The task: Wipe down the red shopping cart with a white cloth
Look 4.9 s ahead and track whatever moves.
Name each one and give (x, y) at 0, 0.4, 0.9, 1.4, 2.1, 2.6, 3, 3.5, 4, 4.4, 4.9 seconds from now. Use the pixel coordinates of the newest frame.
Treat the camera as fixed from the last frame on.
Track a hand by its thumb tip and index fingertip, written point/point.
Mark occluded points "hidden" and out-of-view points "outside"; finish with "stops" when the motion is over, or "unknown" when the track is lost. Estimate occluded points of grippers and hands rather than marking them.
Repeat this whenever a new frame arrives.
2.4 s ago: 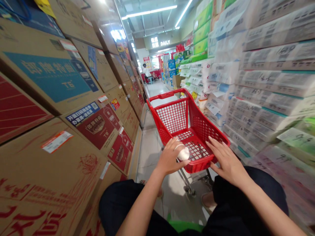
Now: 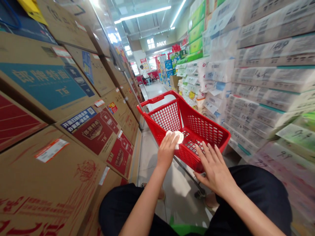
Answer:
red shopping cart: (185, 130) (184, 130) (184, 130) (180, 130) (173, 133) (172, 135) (173, 135) (174, 134) (179, 135) (181, 136) (181, 137)
white cloth: (175, 138) (175, 139) (183, 145) (176, 140) (176, 142) (194, 147) (187, 143) (175, 141) (169, 139) (157, 137) (162, 138)
left hand: (176, 146)/(180, 137) (176, 146)/(181, 138) (183, 153)/(189, 146) (176, 145)/(182, 139) (177, 149)/(181, 140) (193, 157)/(198, 147) (191, 154)/(195, 143) (177, 150)/(181, 139) (170, 147)/(173, 137) (161, 142)/(162, 134) (166, 144)/(167, 135)
right hand: (197, 168)/(197, 147) (197, 169)/(198, 148) (198, 169)/(198, 148) (202, 162)/(202, 144) (198, 161)/(202, 141) (203, 157)/(205, 138) (196, 160)/(199, 138) (201, 161)/(199, 141) (205, 160)/(203, 143) (205, 163)/(203, 144) (202, 165)/(202, 144)

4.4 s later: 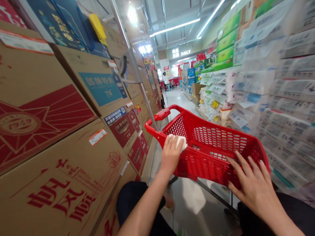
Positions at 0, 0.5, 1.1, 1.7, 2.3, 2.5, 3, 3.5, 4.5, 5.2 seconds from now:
red shopping cart: (203, 146) (203, 146) (198, 144) (194, 143) (191, 142) (191, 142) (191, 142) (191, 142) (190, 142) (188, 140)
white cloth: (178, 142) (183, 144) (204, 155) (218, 162) (215, 163) (198, 155) (212, 160) (221, 167) (240, 174) (227, 169)
left hand: (181, 148)/(184, 140) (186, 151)/(189, 141) (204, 162)/(208, 151) (214, 171)/(222, 160) (210, 168)/(216, 157) (197, 161)/(202, 150) (210, 162)/(207, 145) (209, 161)/(205, 146) (202, 164)/(204, 160) (218, 171)/(214, 154)
right hand: (230, 180)/(229, 159) (225, 182)/(227, 159) (223, 180)/(223, 157) (235, 181)/(235, 158) (233, 182)/(233, 159) (229, 182)/(232, 158) (215, 171)/(213, 154) (228, 171)/(223, 163) (239, 184)/(229, 166) (228, 171)/(219, 163)

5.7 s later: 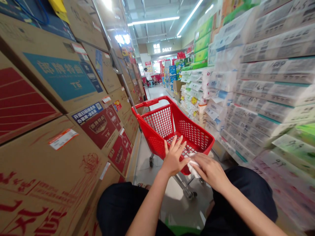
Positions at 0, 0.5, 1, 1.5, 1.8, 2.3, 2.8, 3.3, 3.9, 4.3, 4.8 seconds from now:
red shopping cart: (172, 133) (175, 134) (178, 136) (180, 137) (179, 136) (177, 136) (175, 135) (175, 136) (175, 136) (177, 135) (181, 135)
white cloth: (195, 166) (197, 160) (201, 163) (198, 167) (197, 151) (188, 164) (189, 140) (187, 160) (186, 161) (183, 149) (180, 158)
left hand: (188, 158)/(187, 143) (177, 152)/(177, 142) (185, 163)/(182, 149) (190, 170)/(187, 153) (183, 167)/(183, 153) (190, 168)/(182, 148) (189, 170)/(180, 148) (189, 173)/(178, 150) (185, 170)/(178, 149) (181, 169)/(173, 147) (179, 163)/(170, 146)
right hand: (193, 165)/(189, 161) (199, 159)/(196, 156) (202, 162)/(194, 153) (201, 164)/(191, 157) (201, 149)/(193, 144) (190, 170)/(182, 162) (196, 148)/(188, 139) (186, 170)/(176, 162) (183, 159)/(181, 157) (187, 150)/(181, 146) (181, 157)/(175, 151)

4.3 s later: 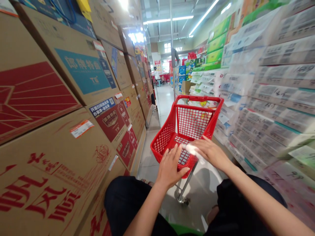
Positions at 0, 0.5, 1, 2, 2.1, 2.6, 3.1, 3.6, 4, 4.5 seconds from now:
red shopping cart: (186, 136) (191, 135) (194, 136) (194, 138) (195, 138) (199, 141) (195, 143) stops
white cloth: (192, 149) (189, 158) (194, 150) (203, 141) (201, 142) (226, 136) (229, 137) (229, 133) (222, 137) (221, 138)
left hand: (189, 169)/(182, 147) (187, 163)/(178, 145) (191, 162)/(186, 144) (195, 161)/(190, 144) (207, 161)/(198, 142) (209, 165)/(203, 146) (218, 164)/(212, 146) (216, 163)/(212, 144) (218, 164)/(211, 144) (211, 164)/(204, 146)
right hand: (196, 152)/(190, 146) (190, 158)/(183, 151) (195, 153)/(192, 143) (208, 145)/(201, 138) (207, 150)/(198, 141) (238, 147)/(229, 135) (241, 148)/(231, 136) (240, 142)/(232, 132) (231, 142)/(223, 133) (229, 143)/(220, 134)

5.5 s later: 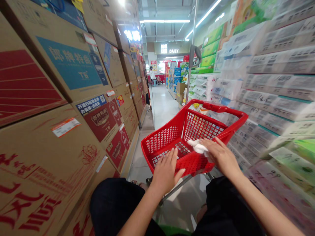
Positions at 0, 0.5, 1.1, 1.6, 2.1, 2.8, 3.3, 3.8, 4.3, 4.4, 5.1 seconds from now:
white cloth: (199, 147) (191, 152) (199, 148) (187, 157) (189, 156) (203, 158) (209, 156) (202, 160) (209, 161) (212, 163) (214, 159)
left hand: (182, 170)/(177, 150) (179, 170)/(174, 149) (180, 173)/(176, 150) (179, 170)/(175, 150) (178, 169)/(174, 147) (178, 162)/(178, 153) (185, 163)/(184, 155) (194, 165)/(194, 152) (199, 158)/(204, 147) (200, 160)/(206, 148) (188, 153)/(191, 141)
right hand: (208, 152)/(200, 142) (201, 157)/(192, 147) (206, 154)/(200, 143) (196, 163)/(188, 152) (196, 161)/(190, 152) (208, 165)/(202, 154) (215, 163)/(209, 152) (207, 168)/(202, 156) (213, 171)/(210, 157) (217, 172)/(212, 159) (217, 168)/(213, 153)

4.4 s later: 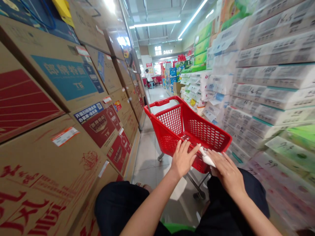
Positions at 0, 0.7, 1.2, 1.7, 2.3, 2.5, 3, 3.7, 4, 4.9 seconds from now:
red shopping cart: (187, 134) (179, 137) (176, 135) (173, 138) stops
white cloth: (207, 158) (209, 154) (193, 146) (191, 142) (191, 147) (195, 146) (194, 152) (193, 154) (190, 151) (194, 161)
left hand: (196, 155)/(200, 144) (184, 150)/(186, 138) (184, 150)/(184, 137) (192, 148)/(190, 137) (187, 149)/(186, 142) (187, 150)/(184, 149) (187, 149)/(184, 136) (184, 147)/(185, 135) (179, 148)/(183, 140) (174, 143)/(181, 147)
right hand: (213, 166)/(207, 154) (213, 162)/(207, 148) (195, 147)/(192, 138) (195, 143)/(200, 129) (196, 143)/(200, 137) (201, 141)/(202, 132) (205, 139)/(203, 127) (202, 144)/(197, 134) (205, 144)/(199, 141) (202, 150)/(200, 135)

